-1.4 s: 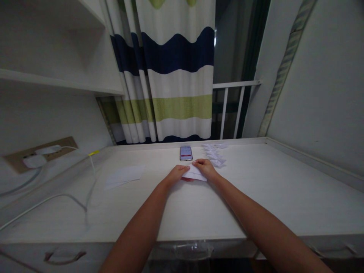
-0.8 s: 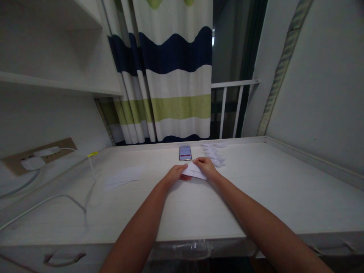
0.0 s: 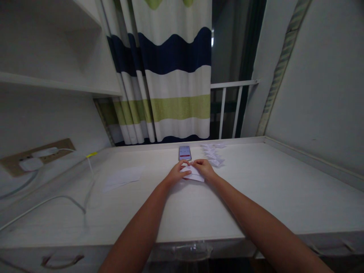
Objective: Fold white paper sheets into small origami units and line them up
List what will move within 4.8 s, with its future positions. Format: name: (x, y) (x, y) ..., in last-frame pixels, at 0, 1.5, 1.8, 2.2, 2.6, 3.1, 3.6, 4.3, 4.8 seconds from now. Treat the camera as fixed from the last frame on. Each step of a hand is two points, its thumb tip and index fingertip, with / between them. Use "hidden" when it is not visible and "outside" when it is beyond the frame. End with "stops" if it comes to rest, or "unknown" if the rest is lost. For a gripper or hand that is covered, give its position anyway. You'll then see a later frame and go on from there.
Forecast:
folded white origami paper: (193, 174) (184, 162) (186, 166) (184, 167) (187, 166) (190, 163) (189, 161) (188, 162) (188, 164)
left hand: (193, 172)/(191, 166) (181, 160)/(183, 160) (185, 162)/(186, 163) (183, 162)/(185, 163) (185, 161)/(188, 163) (187, 163)/(189, 163) (185, 161)/(186, 161) (186, 161)/(187, 163) (187, 163)/(188, 163)
right hand: (191, 163)/(190, 167) (192, 164)/(190, 156) (191, 168)/(189, 162) (189, 170)/(186, 165) (191, 161)/(190, 164) (193, 159)/(193, 161) (195, 157)/(195, 160) (192, 158)/(193, 162) (191, 163)/(190, 163)

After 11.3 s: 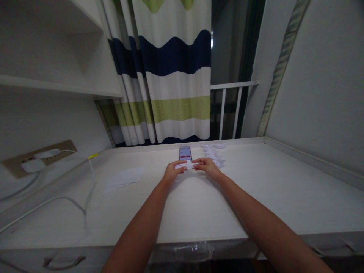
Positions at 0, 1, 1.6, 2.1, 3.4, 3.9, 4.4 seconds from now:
left hand: (187, 168)/(187, 162) (186, 166)/(185, 162) (186, 165)/(186, 162) (186, 165)/(186, 162) (189, 167)/(188, 164) (189, 167)/(188, 167) (189, 166)/(189, 169)

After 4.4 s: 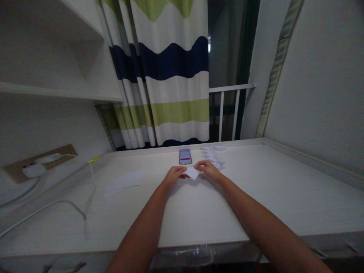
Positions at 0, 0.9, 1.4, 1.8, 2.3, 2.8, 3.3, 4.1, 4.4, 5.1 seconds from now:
folded white origami paper: (192, 173) (192, 177) (190, 176) (190, 174) (191, 170) (191, 170) (186, 168) (189, 171) (189, 171) (193, 172)
left hand: (189, 168)/(189, 172) (191, 173)/(192, 177) (189, 172)/(187, 177) (189, 169)/(188, 174) (185, 165)/(187, 171) (186, 165)/(188, 171) (186, 167)/(184, 167) (191, 171)/(187, 168) (190, 171)/(187, 168) (193, 176)/(190, 166)
right hand: (194, 167)/(195, 170) (191, 171)/(191, 173) (191, 170)/(192, 172) (193, 166)/(194, 169) (197, 162)/(197, 166) (197, 161)/(198, 165) (191, 165)/(193, 165) (188, 168)/(187, 166) (189, 168)/(187, 166) (193, 170)/(192, 168)

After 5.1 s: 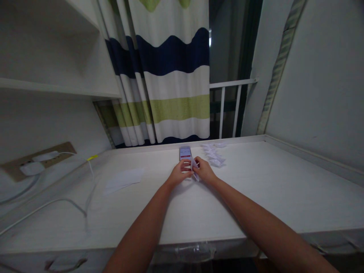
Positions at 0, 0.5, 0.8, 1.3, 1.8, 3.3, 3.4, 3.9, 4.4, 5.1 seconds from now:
folded white origami paper: (193, 169) (190, 170) (190, 168) (191, 167) (191, 169) (190, 167) (190, 167) (190, 165) (188, 163) (185, 163)
left hand: (194, 174)/(191, 164) (190, 168)/(190, 163) (189, 167)/(189, 163) (189, 166)/(190, 162) (192, 169)/(188, 163) (188, 163)/(189, 167) (188, 163)/(190, 167) (187, 162)/(189, 166) (189, 163)/(188, 164) (190, 167)/(186, 163)

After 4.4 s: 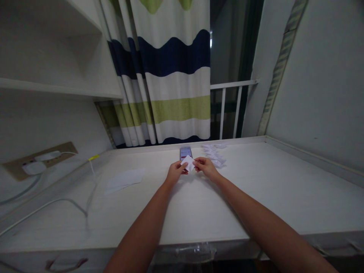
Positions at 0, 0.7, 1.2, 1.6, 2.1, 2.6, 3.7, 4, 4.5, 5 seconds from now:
folded white origami paper: (188, 164) (186, 164) (185, 164) (186, 163) (187, 163) (188, 169) (188, 172) (187, 174) (187, 173) (190, 169)
right hand: (192, 163)/(193, 163) (187, 168)/(193, 171) (189, 168)/(193, 171) (189, 169)/(191, 171) (189, 167)/(189, 169) (189, 166)/(194, 165) (190, 166)/(191, 167) (190, 169)/(190, 169) (190, 169)/(189, 169) (193, 167)/(193, 164)

